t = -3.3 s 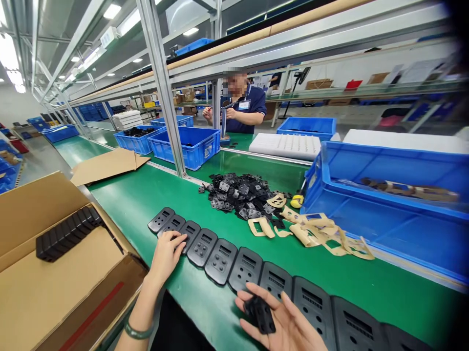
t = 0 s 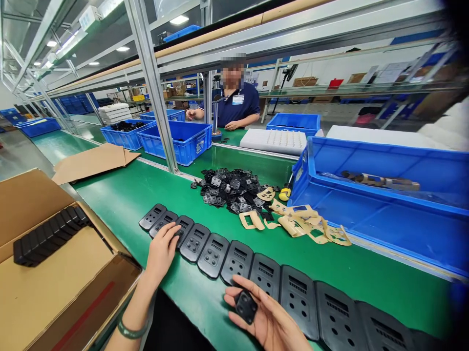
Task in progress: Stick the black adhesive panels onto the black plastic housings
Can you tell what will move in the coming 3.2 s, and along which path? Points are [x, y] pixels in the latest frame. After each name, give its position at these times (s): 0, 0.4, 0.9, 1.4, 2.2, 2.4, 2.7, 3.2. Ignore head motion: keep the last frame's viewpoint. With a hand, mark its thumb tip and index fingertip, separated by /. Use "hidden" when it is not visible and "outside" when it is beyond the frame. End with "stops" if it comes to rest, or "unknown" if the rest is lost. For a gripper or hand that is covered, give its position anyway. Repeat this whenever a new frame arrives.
bunch of black rubber button pads: [245, 306] [245, 305] hidden hidden [241, 299] [228, 290] [239, 264] [240, 271]
black rubber button pad: hidden [235, 299] [148, 220] stops
left hand: [177, 235]/[183, 227] [244, 315]/[251, 306] [150, 213]/[149, 214] [148, 217]/[149, 215] [227, 289]/[235, 272] [231, 291]/[240, 293] [241, 265]/[237, 262] [236, 277]/[249, 272]

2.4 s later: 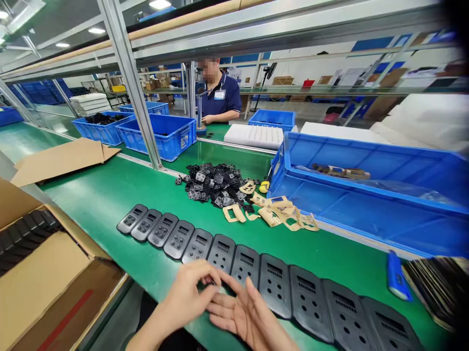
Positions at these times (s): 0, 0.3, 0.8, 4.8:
bunch of black rubber button pads: [210, 284] [222, 257] [223, 263] hidden
left hand: [214, 285]/[222, 285] [223, 258]/[220, 255] [219, 270]/[231, 263] [228, 287]/[220, 261]
right hand: [245, 275]/[212, 273] [227, 303]/[202, 315] [226, 315]/[203, 318] [234, 294]/[226, 272]

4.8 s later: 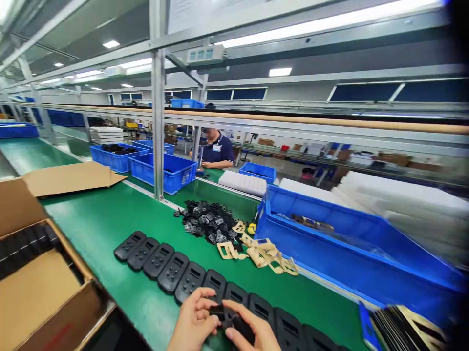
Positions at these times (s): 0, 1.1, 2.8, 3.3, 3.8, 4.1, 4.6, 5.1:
black rubber button pad: [217, 313] [228, 303] [232, 307] [235, 308] [235, 308] [235, 308] [237, 311] [238, 310]
black rubber button pad: [236, 325] outside outside outside outside outside [268, 328] [266, 326]
black rubber button pad: [239, 329] outside stops
left hand: [221, 319]/[213, 295] [226, 308]/[232, 309] [234, 294]/[244, 293] [228, 341]/[232, 324] outside/[228, 335] [217, 344]/[226, 337] [236, 316]/[241, 306] [236, 311]/[246, 302]

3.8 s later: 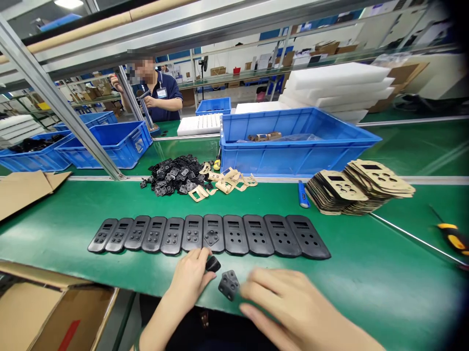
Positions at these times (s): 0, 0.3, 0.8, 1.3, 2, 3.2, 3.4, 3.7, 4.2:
black rubber button pad: [212, 237] [212, 237] [213, 239] [213, 238] hidden [194, 234] stops
black rubber button pad: [213, 263] [211, 263] [211, 264] [211, 264] hidden [211, 265] [216, 265] [283, 240] [301, 236]
black rubber button pad: [229, 285] [224, 283] [237, 237] [235, 237] [215, 233] stops
black rubber button pad: [229, 287] [229, 287] [229, 287] [229, 287] [242, 265] [236, 236] stops
left hand: [210, 274]/[211, 258] [205, 268]/[210, 260] [213, 243]/[216, 233] [212, 239]/[218, 229] [228, 244]/[236, 236] [193, 240]/[198, 234] [196, 246]/[201, 240] [218, 255]/[224, 246] [215, 252]/[221, 234]

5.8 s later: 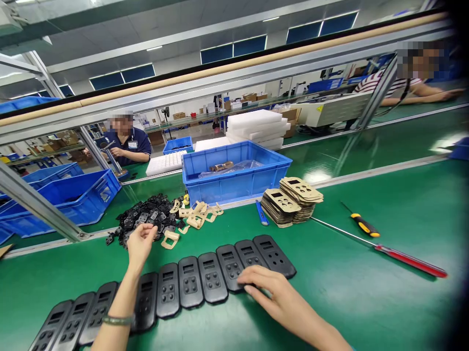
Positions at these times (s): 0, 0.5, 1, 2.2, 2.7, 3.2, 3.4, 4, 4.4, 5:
black rubber button pad: [150, 231] [287, 260] [308, 252] [207, 312] stops
bunch of tan backing paper scraps: [200, 214] [200, 214] [200, 214] [200, 214] [201, 216] [204, 208] [205, 204] [216, 170] stops
small bunch of tan backing paper scraps: [170, 239] [170, 239] [170, 239] [170, 239] [177, 245] [177, 211] [180, 211] [177, 204] [189, 202] [223, 163]
left hand: [159, 227]/[156, 229] [220, 285]/[223, 275] [211, 283]/[213, 270] [207, 302]/[193, 261] [173, 243]/[177, 239] [170, 226]/[176, 220] [173, 217]/[177, 209] [173, 209]/[178, 206] [185, 199]/[189, 200] [190, 237]/[192, 223]
right hand: [245, 282]/[235, 284] [257, 251]/[253, 253] [275, 255]/[266, 253] unknown

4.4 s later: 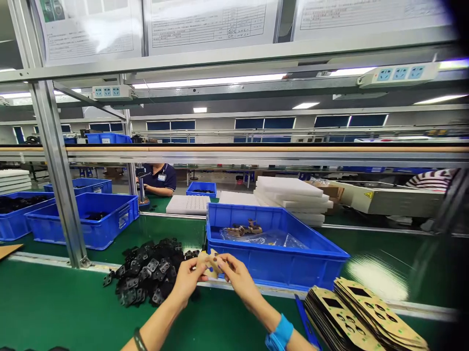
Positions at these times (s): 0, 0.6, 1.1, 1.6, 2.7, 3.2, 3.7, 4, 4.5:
small bunch of tan backing paper scraps: [210, 263] [256, 228] stops
black adhesive panel: hidden hidden [343, 321] outside outside outside outside outside outside
tan backing paper piece: hidden hidden hidden hidden outside [263, 324] stops
left hand: [210, 261]/[210, 262] [207, 324]/[211, 300] outside outside outside outside outside/[219, 327] outside outside
right hand: [218, 263]/[214, 265] [263, 236]/[264, 229] outside outside/[327, 346] outside/[291, 333] [348, 346]/[314, 323] outside outside/[268, 346] outside/[271, 339]

